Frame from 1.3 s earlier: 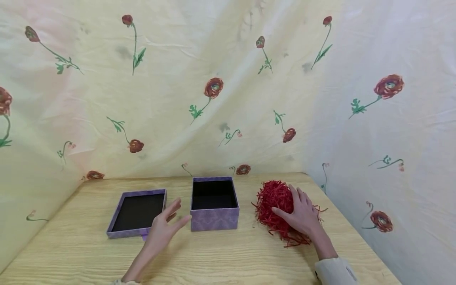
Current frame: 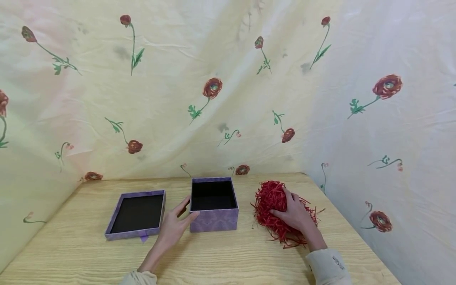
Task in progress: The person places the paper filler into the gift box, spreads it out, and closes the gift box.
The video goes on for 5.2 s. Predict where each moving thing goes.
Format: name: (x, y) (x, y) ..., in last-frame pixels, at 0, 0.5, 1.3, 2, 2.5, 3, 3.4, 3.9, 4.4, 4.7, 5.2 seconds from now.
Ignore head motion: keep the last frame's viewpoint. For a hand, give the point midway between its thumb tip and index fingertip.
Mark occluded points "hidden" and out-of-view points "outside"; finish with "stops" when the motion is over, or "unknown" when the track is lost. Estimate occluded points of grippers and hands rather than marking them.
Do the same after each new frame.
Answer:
red shredded paper filler: (281, 211) (280, 211) (280, 212) (284, 208) (281, 200) (274, 196) (266, 194) (255, 190) (238, 187) (231, 187) (223, 188)
right hand: (284, 199) (287, 202) (290, 200) (296, 196) (293, 189) (286, 185) (279, 182) (267, 178) (250, 175) (241, 174) (232, 175)

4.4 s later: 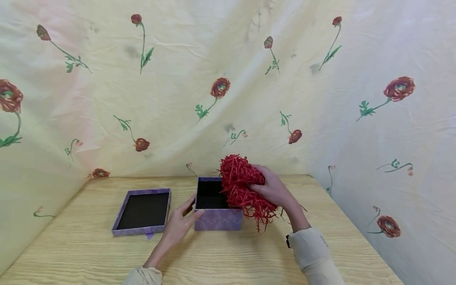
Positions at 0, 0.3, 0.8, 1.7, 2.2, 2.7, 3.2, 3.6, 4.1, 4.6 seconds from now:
red shredded paper filler: (244, 188) (238, 187) (230, 188) (218, 193) (215, 195) stops
right hand: (256, 175) (248, 174) (238, 175) (225, 183) (221, 187) (218, 194) (218, 195) (217, 189) (218, 205) (217, 209)

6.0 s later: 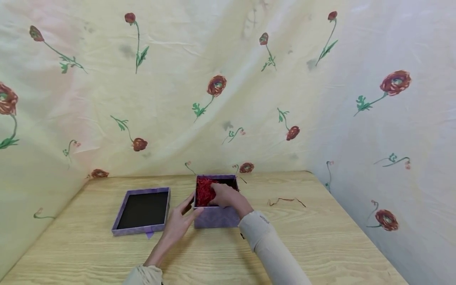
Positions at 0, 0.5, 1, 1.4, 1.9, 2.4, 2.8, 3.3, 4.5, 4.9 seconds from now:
right hand: (216, 199) (216, 197) (226, 189) (235, 192) (226, 197) (223, 198) (221, 198) (226, 191) (257, 185) (287, 197)

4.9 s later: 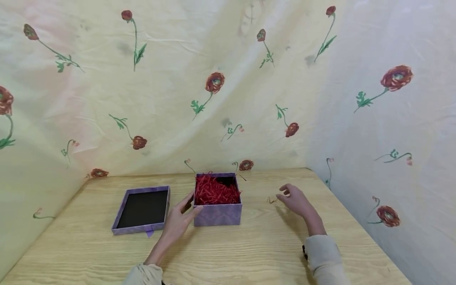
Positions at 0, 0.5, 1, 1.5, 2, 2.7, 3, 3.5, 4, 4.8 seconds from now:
single red paper strand: (273, 199) (273, 199) (283, 195) (280, 196) (283, 197) (240, 170) (232, 174) hidden hidden hidden
right hand: (286, 192) (301, 196) (308, 199) (306, 201) (290, 182) (253, 156) (239, 163) (246, 171) (250, 174) (246, 169)

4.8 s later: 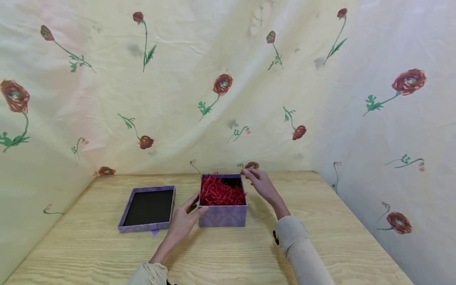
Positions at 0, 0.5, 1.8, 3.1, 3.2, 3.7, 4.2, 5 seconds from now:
left hand: (210, 198) (209, 196) (210, 198) (210, 197) (211, 197) (210, 196) (210, 197) (168, 186)
right hand: (250, 171) (233, 178) (216, 192) (214, 194) (214, 195) (216, 184) (233, 171) (195, 182)

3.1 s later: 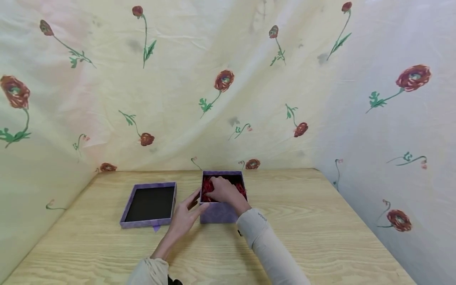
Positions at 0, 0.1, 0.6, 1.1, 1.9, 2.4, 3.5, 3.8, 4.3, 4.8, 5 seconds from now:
left hand: (211, 195) (212, 194) (211, 194) (211, 195) (168, 184) (146, 192) (136, 215) (136, 215) (137, 215) (134, 212) (134, 210)
right hand: (215, 191) (215, 192) (216, 182) (234, 169) (195, 180) (177, 196) (174, 211) (172, 210) (173, 210) (173, 208) (173, 205)

